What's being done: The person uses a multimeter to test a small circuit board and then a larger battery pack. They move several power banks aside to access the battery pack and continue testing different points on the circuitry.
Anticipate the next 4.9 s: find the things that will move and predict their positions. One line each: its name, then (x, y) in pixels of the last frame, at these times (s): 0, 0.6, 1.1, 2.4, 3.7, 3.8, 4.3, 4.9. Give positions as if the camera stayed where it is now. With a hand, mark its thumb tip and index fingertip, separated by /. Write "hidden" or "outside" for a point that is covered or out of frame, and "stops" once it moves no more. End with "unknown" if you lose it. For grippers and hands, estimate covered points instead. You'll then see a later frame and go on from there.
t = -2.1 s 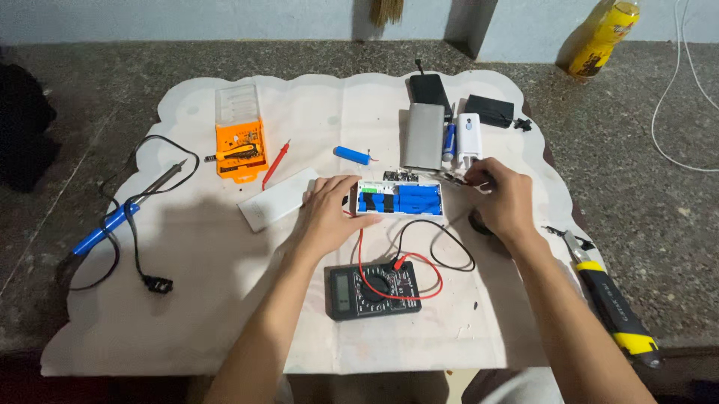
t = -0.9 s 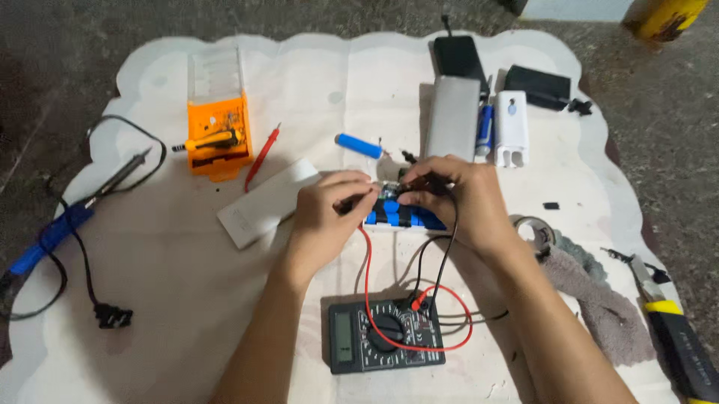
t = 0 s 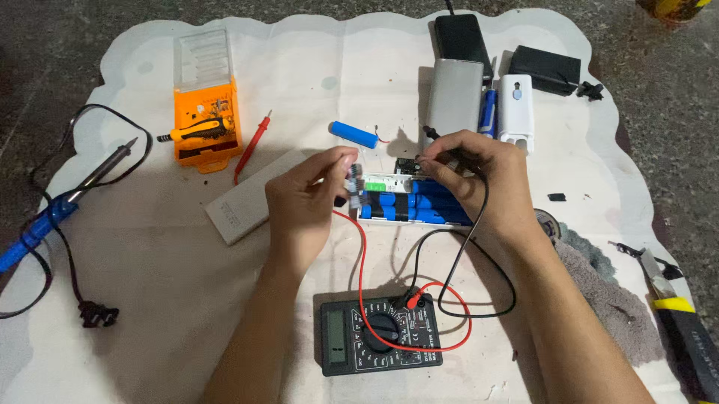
small narrow circuit board with USB ports: (355, 185) (340, 179) (341, 175) (347, 157) (362, 153) (363, 156) (379, 181) (379, 190)
black multimeter probe: (443, 144) (444, 142) (442, 143) (446, 152) (447, 158) stops
left hand: (346, 163)/(351, 152) (333, 156)/(334, 140) (331, 158)/(342, 141) (329, 155)/(330, 139) (346, 159)/(349, 144) (344, 159)/(346, 142) (356, 180)/(354, 159) (361, 193)/(365, 178)
right hand: (428, 165)/(427, 156) (431, 164)/(430, 156) (430, 165)/(430, 157) (445, 188)/(438, 171) (448, 215)/(456, 190) (450, 215)/(456, 192) (461, 215)/(459, 197) (458, 217)/(460, 200)

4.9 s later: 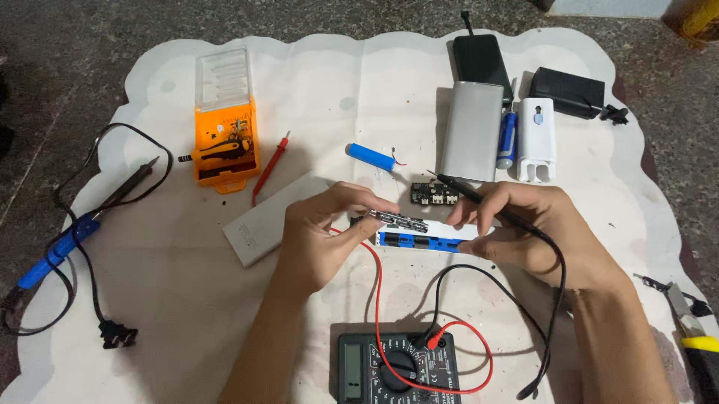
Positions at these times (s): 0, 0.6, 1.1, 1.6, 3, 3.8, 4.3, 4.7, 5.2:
small narrow circuit board with USB ports: (398, 221) (395, 214) (392, 204) (407, 210) (408, 211) (407, 213) stops
open white battery pack with blue cells: (433, 238) (440, 241) (441, 234) (442, 223) (429, 239) stops
black multimeter probe: (467, 192) (471, 191) (481, 183) (475, 175) hidden (509, 157) (503, 141) (492, 158) (546, 130)
silver power bank: (473, 131) (473, 131) (473, 131) (473, 131) (469, 121) (452, 129) (440, 121) (434, 132) (441, 140)
left hand: (379, 223)/(383, 210) (374, 214)/(378, 200) (376, 209)/(373, 192) (390, 205)/(383, 194) (397, 205)/(384, 198) (395, 202)/(383, 195) (395, 203)/(383, 195) (396, 204)/(382, 197) (291, 178)/(279, 169)
right hand: (481, 250)/(483, 234) (479, 251)/(485, 234) (474, 238)/(484, 217) (467, 215)/(471, 205) (435, 168)/(481, 149) (472, 148)/(488, 144) (465, 144)/(471, 144) (461, 154)/(471, 144) (475, 155)/(494, 143)

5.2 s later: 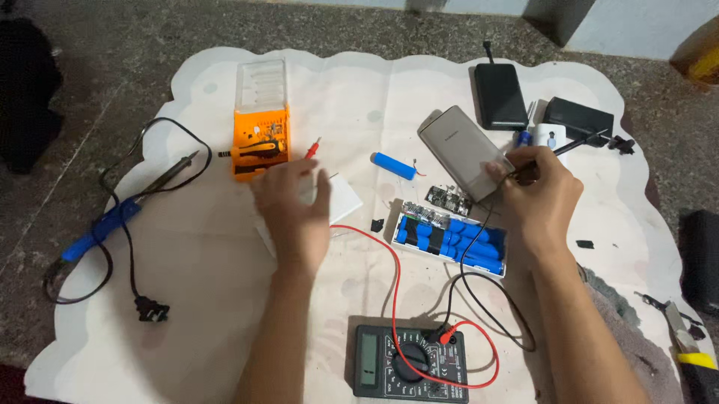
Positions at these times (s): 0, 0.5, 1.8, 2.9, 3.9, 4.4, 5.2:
black multimeter probe: (562, 150) (546, 156) (524, 142) (590, 154) (512, 153) (545, 99) (651, 118)
silver power bank: (464, 153) (463, 160) (448, 155) stops
single blue battery cell: (393, 165) (393, 165) (445, 180) (527, 184) (444, 174) (437, 178) (437, 178)
wide black circuit board: (448, 201) (448, 201) (412, 192) (425, 197) stops
left hand: (325, 177)/(316, 168) (325, 188)/(313, 182) (437, 198)/(434, 176) (428, 190)/(425, 180) (427, 199)/(422, 191) stops
right hand: (494, 169)/(512, 159) (474, 179)/(502, 156) (463, 173)/(467, 159) (540, 161)/(550, 157) (458, 192)/(459, 172) (492, 129)/(508, 118) (584, 140)/(617, 142)

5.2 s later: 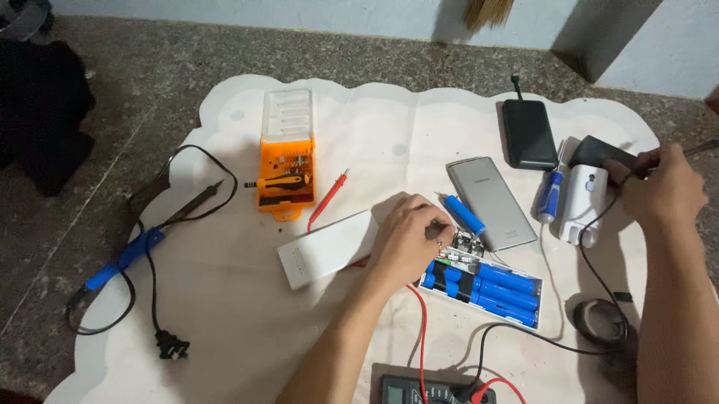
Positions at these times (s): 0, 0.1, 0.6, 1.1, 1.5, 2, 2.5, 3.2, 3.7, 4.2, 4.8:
black multimeter probe: (688, 153) (692, 150) (691, 168) outside (661, 236) (571, 220) (536, 210) (548, 202) (546, 211) (545, 210) (551, 208)
thick black power bank: (607, 156) (606, 156) (617, 180) (682, 243) hidden hidden hidden hidden hidden hidden outside
left hand: (451, 230)/(447, 228) (452, 229)/(446, 228) (451, 230)/(447, 228) (454, 229)/(449, 228) (449, 230)/(447, 227) (453, 229)/(448, 227) (453, 230)/(449, 217) (449, 234)/(449, 229) (445, 233)/(444, 230) (458, 231)/(460, 218) (472, 230)/(472, 224)
right hand: (613, 172)/(650, 176) (610, 174)/(651, 177) (597, 196)/(650, 194) (655, 272)/(680, 278) (622, 252)/(650, 237) (513, 250)/(520, 226) (478, 243)/(498, 240) (478, 242)/(505, 233) (488, 253)/(510, 256) (493, 243)/(516, 250) (497, 234)/(523, 241)

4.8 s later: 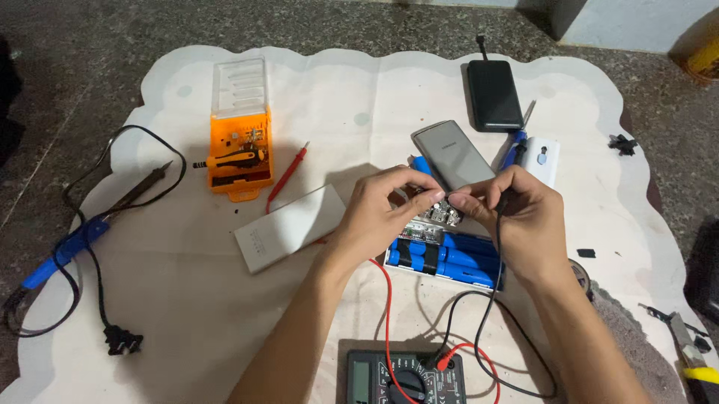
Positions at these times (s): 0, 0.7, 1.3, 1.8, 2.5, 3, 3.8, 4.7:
small narrow circuit board with USB ports: (419, 232) (419, 232) (419, 232) (419, 232) (419, 232) (382, 205) (412, 222) (412, 227)
black multimeter probe: (513, 168) (516, 156) (516, 156) (516, 157) (521, 157) (548, 154) (483, 172) (472, 172)
wide black circuit board: (439, 211) (431, 199) (433, 196) (436, 194) (444, 188) (439, 197) stops
left hand: (436, 195)/(436, 190) (431, 180)/(425, 179) (432, 178)/(424, 178) (425, 177)/(424, 181) (416, 172)/(412, 177) (402, 221)/(397, 216) (406, 228)/(407, 203) (398, 223)/(401, 215)
right hand: (462, 198)/(487, 204) (463, 195)/(486, 198) (468, 187)/(489, 194) (465, 196)/(491, 196) (472, 196)/(496, 191) (465, 196)/(497, 195) (438, 232)/(456, 225) (440, 231)/(444, 224)

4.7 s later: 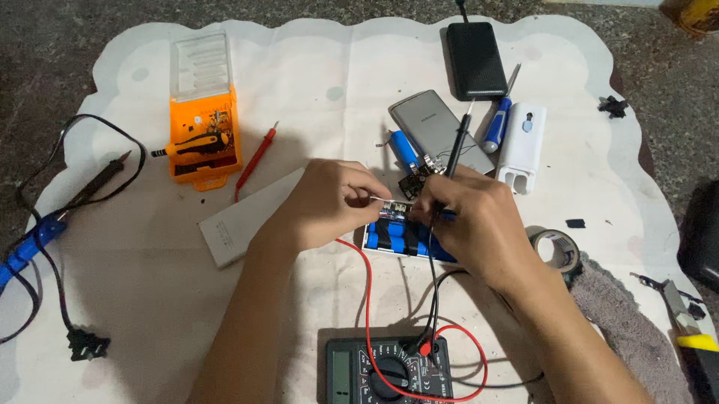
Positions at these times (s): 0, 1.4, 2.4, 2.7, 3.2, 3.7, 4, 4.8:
open white battery pack with blue cells: (415, 237) (415, 237) (415, 237) (415, 237) (415, 237) (415, 237) (415, 237) (440, 232)
left hand: (380, 207)/(384, 198) (386, 208)/(388, 200) (374, 195)/(363, 203) (377, 217)/(371, 216) (384, 225)/(376, 223) (377, 230)/(373, 227) (384, 234)/(372, 224) (378, 231)/(373, 208)
right hand: (425, 213)/(429, 205) (431, 213)/(446, 207) (425, 208)/(442, 203) (424, 208)/(442, 204) (420, 206)/(447, 204) (439, 200)/(451, 199) (433, 199)/(452, 199) (434, 209)/(449, 203)

